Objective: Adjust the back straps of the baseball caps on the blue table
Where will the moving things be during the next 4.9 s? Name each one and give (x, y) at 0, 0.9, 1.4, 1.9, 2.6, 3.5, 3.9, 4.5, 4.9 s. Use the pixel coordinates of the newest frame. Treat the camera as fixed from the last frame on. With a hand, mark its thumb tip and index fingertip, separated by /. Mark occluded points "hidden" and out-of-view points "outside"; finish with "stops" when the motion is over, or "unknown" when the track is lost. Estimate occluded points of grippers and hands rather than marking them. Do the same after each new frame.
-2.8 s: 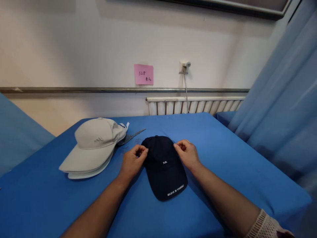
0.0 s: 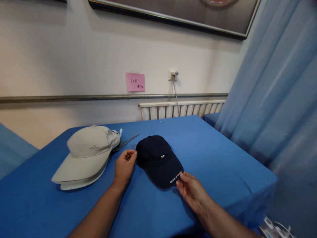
navy baseball cap: (159, 161) (193, 116) (193, 118) stops
beige baseball cap: (87, 151) (87, 151) (87, 151) (87, 151) (87, 151) (109, 147) (124, 143) (81, 141) (112, 137)
left hand: (138, 152)/(136, 154) (147, 155)/(144, 160) unknown
right hand: (177, 172)/(183, 175) (204, 118)/(202, 118) unknown

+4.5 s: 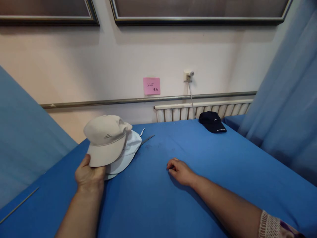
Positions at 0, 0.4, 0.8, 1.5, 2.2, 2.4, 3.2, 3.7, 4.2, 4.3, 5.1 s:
beige baseball cap: (105, 138) (130, 135) (170, 181) (176, 164) (182, 150) (177, 147) (175, 147) stops
left hand: (92, 151)/(93, 145) (112, 149)/(119, 144) (156, 155)/(156, 153) (161, 146)/(160, 143) (178, 167)/(178, 160) (174, 163)/(173, 160) (171, 180)/(177, 176) (172, 184)/(172, 181) (176, 178)/(175, 174) (176, 177)/(175, 174) (176, 164)/(175, 168)
right hand: (171, 172)/(168, 171) (174, 154)/(172, 157) (192, 139)/(187, 142) unknown

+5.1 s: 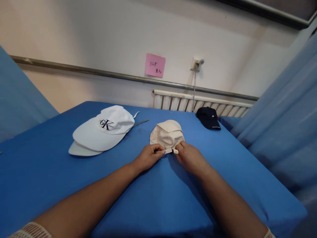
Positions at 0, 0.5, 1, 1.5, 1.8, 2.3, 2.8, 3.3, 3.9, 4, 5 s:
left hand: (166, 152)/(165, 156) (167, 154)/(165, 157) (168, 156)/(167, 158) (170, 158)/(167, 158) (170, 158)/(168, 157) (171, 161)/(171, 157) (168, 160)/(168, 155) (167, 158)/(166, 154) (167, 159)/(166, 155) (166, 158)/(166, 155) (166, 155)/(167, 152)
right hand: (178, 153)/(177, 152) (177, 156)/(176, 153) (176, 157)/(176, 153) (175, 160)/(174, 156) (173, 160)/(172, 156) (173, 159)/(172, 156) (178, 153)/(179, 152) (175, 151)/(179, 155) (175, 154)/(179, 158) (175, 152)/(180, 157) (167, 152)/(168, 154)

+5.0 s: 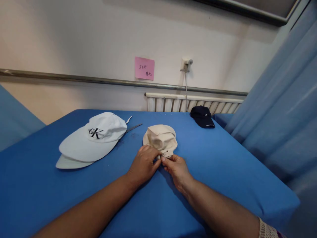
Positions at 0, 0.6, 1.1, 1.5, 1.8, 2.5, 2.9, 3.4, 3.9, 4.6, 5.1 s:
left hand: (161, 159)/(161, 157) (161, 155)/(162, 149) (162, 155)/(158, 146) (162, 155)/(157, 148) (162, 155)/(157, 149) (160, 154)/(156, 150) (157, 153)/(155, 149) (161, 157)/(165, 153) (156, 150)/(156, 149) (157, 159)/(161, 154) (159, 159)/(161, 153)
right hand: (160, 157)/(163, 158) (163, 155)/(165, 157) (162, 156)/(163, 157) (162, 156)/(162, 157) (162, 156)/(163, 159) (164, 153)/(163, 159) (170, 149)/(171, 150) (169, 150)/(170, 153) (160, 156)/(161, 148) (164, 150)/(162, 152) (165, 150)/(163, 151)

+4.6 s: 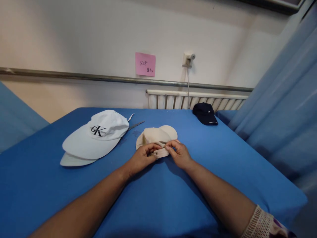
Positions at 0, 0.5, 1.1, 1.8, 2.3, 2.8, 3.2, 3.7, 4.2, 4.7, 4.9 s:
left hand: (159, 156)/(163, 151) (162, 156)/(164, 150) (160, 151)/(162, 156) (162, 153)/(163, 153) (159, 155)/(161, 156) (156, 155)/(157, 155) (159, 158)/(159, 157) (158, 159)/(154, 159) (161, 161)/(156, 161) (155, 162)/(151, 163) (156, 163)/(151, 166)
right hand: (167, 147)/(164, 149) (167, 147)/(165, 149) (162, 153)/(161, 154) (163, 154)/(162, 154) (166, 157)/(165, 158) (166, 158)/(163, 160) (165, 162)/(162, 164) (165, 160)/(161, 163) (166, 160)/(162, 163) (164, 162)/(159, 165) (163, 165)/(158, 167)

